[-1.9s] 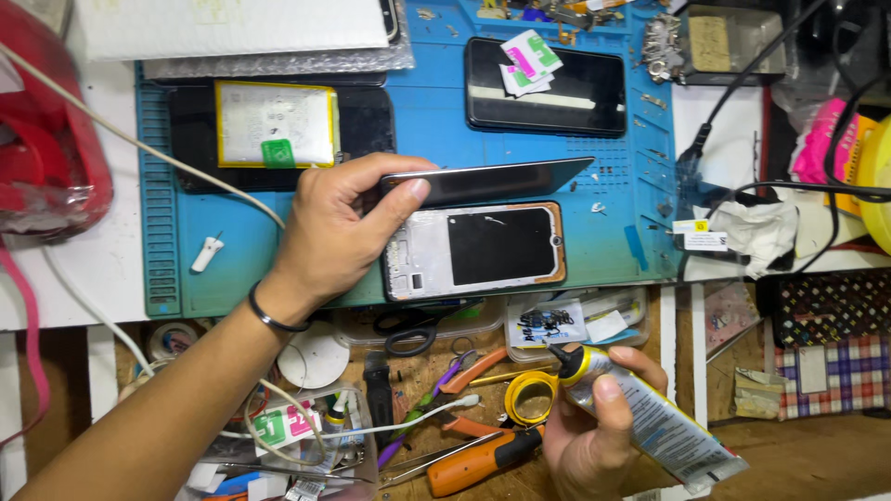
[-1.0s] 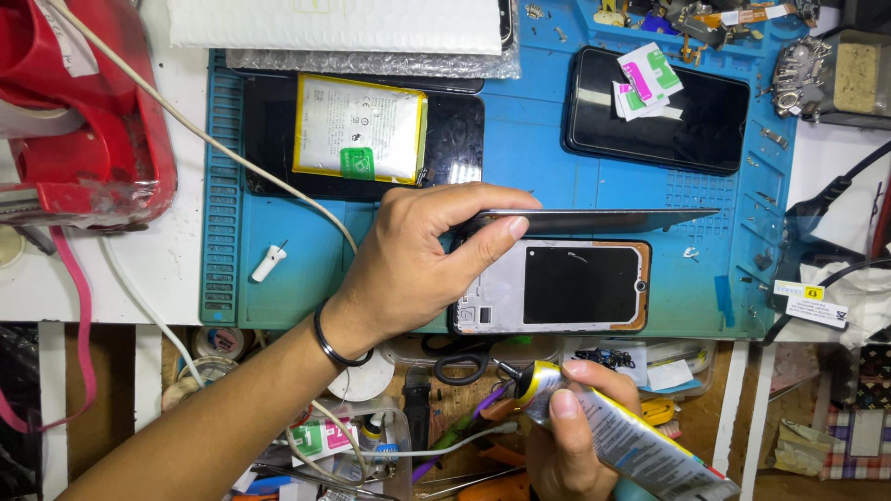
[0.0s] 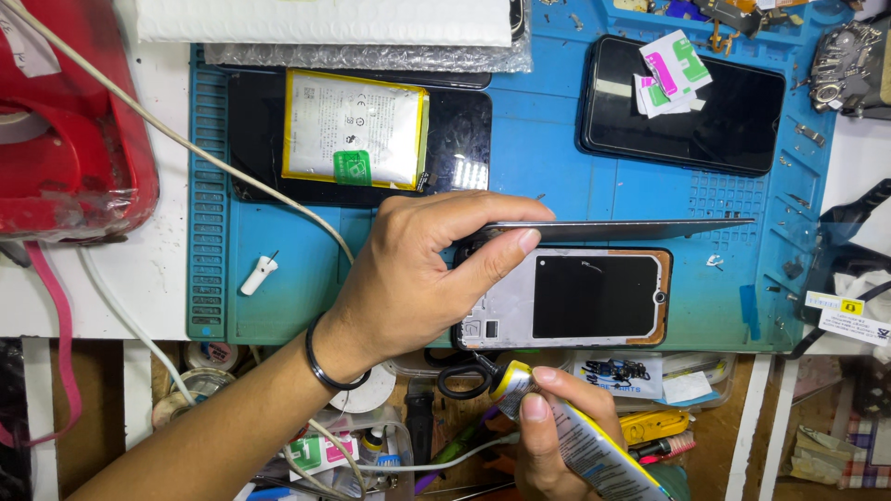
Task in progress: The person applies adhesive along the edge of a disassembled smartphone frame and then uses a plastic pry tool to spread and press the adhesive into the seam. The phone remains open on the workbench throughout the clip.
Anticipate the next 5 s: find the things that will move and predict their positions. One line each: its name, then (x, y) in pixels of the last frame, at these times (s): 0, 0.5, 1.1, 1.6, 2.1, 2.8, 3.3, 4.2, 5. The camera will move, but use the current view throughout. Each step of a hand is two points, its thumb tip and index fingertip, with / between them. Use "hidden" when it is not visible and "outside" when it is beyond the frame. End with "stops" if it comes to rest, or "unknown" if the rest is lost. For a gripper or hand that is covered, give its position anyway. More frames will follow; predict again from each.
silver and yellow glue tube: (582, 441) (580, 441) (582, 440) (584, 440) (587, 440) (590, 440) (595, 441) (599, 442) (603, 443)
right hand: (536, 401)/(543, 376) (531, 398)/(537, 374) (536, 397)/(541, 373) (539, 396)/(543, 374) (543, 398)/(547, 375) (545, 397)/(551, 377) (550, 397)/(554, 376) (554, 399)/(559, 378) (558, 399)/(563, 378)

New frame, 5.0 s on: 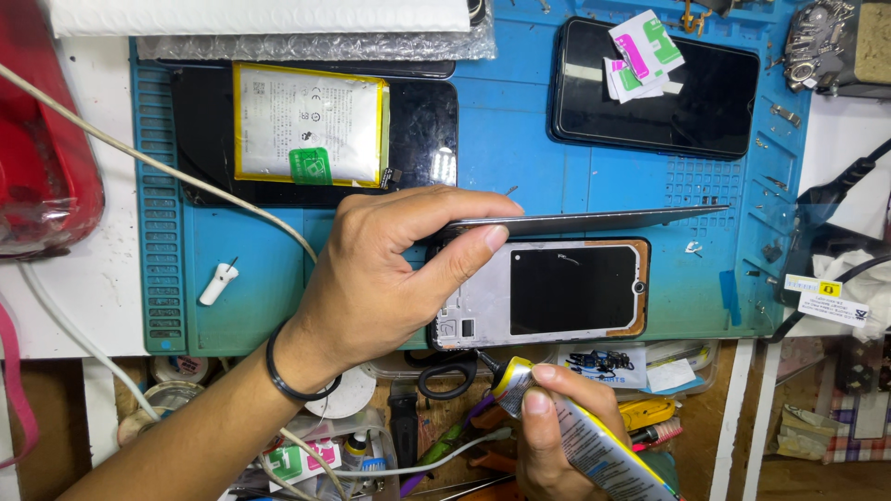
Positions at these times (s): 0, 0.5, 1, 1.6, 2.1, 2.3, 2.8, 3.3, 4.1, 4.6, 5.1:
silver and yellow glue tube: (585, 438) (587, 439) (593, 439) (598, 440) (603, 441) (605, 442) (610, 444) (615, 445) (621, 446) (625, 445) (631, 446)
right hand: (539, 395)/(544, 374) (541, 395)/(546, 376) (547, 395)/(553, 373) (552, 395)/(559, 374) (557, 394)/(564, 373) (559, 395)/(565, 373) (565, 395)/(570, 376) (569, 395)/(575, 375) (578, 398)/(584, 377) (581, 399)/(588, 377) (587, 399)/(593, 378)

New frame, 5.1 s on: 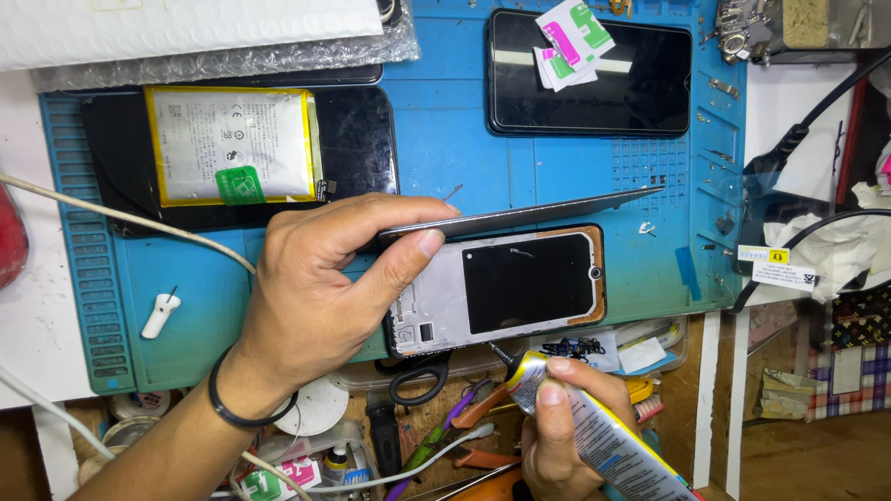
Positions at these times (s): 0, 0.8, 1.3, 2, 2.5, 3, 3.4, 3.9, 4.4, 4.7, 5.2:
silver and yellow glue tube: (599, 433) (609, 433) (615, 432) (602, 435) (609, 435) (610, 440) (626, 433) (626, 438) (649, 449) (627, 449) (617, 440)
right hand: (553, 390)/(560, 369) (560, 389)/(566, 366) (567, 386)/(572, 368) (550, 385)/(559, 389) (562, 386)/(563, 376) (566, 396)/(573, 375) (579, 382)/(589, 380) (580, 392)/(584, 377) (602, 397)/(611, 406) (575, 395)/(582, 410) (572, 387)/(571, 394)

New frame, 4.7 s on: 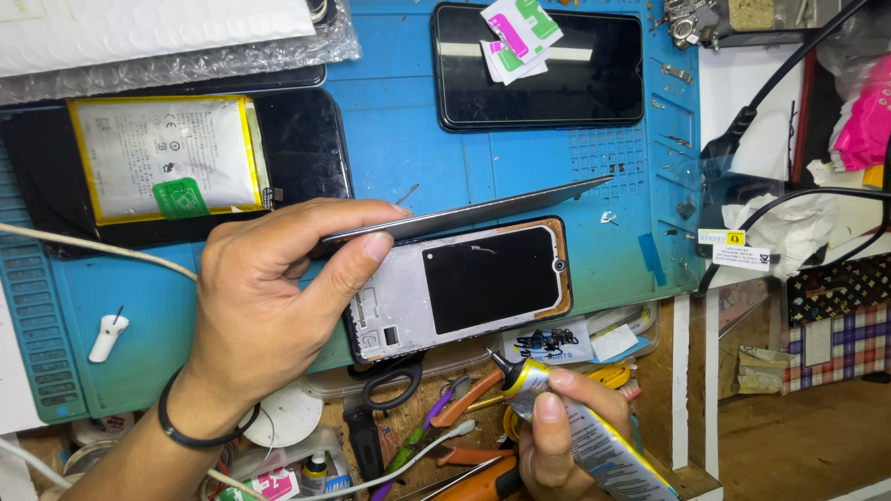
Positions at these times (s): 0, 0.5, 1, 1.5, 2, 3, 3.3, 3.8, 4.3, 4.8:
silver and yellow glue tube: (593, 440) (582, 431) (586, 427) (588, 426) (592, 426) (603, 424) stops
right hand: (544, 389)/(547, 403) (540, 380)/(536, 389) (540, 376)/(539, 388) (542, 377)/(540, 386) (551, 378)/(547, 383) (561, 383)/(561, 377) (562, 381)/(565, 379) (563, 382)/(562, 381) (567, 382)/(575, 375) (566, 380)/(567, 375)

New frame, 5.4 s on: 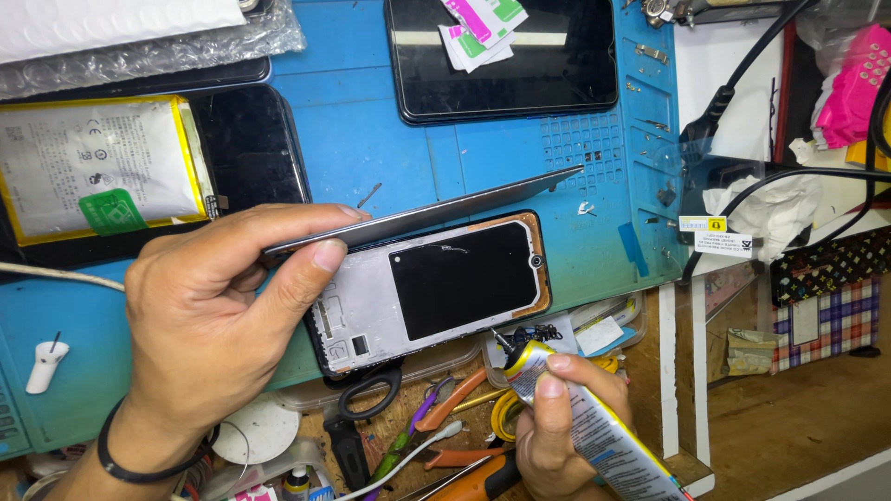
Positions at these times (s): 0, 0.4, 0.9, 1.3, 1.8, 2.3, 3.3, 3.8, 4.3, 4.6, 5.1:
silver and yellow glue tube: (599, 426) (607, 426) (606, 425) (605, 425) (611, 424) (618, 424) (631, 424) (626, 426) (633, 424) (636, 424) (644, 424)
right hand: (554, 382)/(567, 374) (559, 382)/(566, 378) (559, 381)/(570, 374) (559, 380)/(559, 380) (565, 380)/(580, 368) (570, 379)/(586, 367) (581, 377)/(598, 367) (577, 380)/(587, 369) (582, 375)/(600, 363) (585, 375)/(601, 360) (591, 375)/(604, 361)

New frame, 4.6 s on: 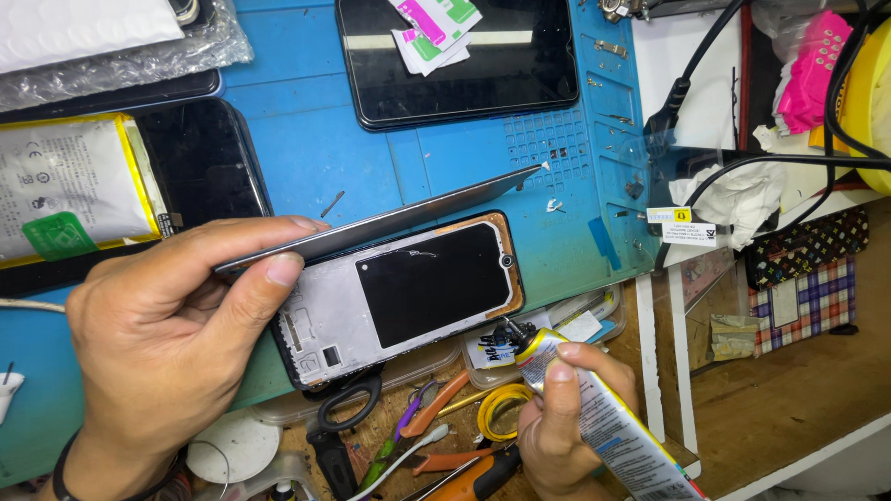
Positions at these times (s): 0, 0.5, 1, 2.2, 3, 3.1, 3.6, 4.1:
silver and yellow glue tube: (613, 417) (620, 417) (625, 414) (633, 411) (633, 407) (633, 409) (632, 410) (636, 404)
right hand: (561, 371)/(577, 356) (567, 370)/(580, 356) (571, 366)/(587, 353) (580, 360)/(590, 347) (583, 357)/(592, 342) (582, 360)/(591, 347) (581, 363)/(590, 350) (585, 356)/(594, 340)

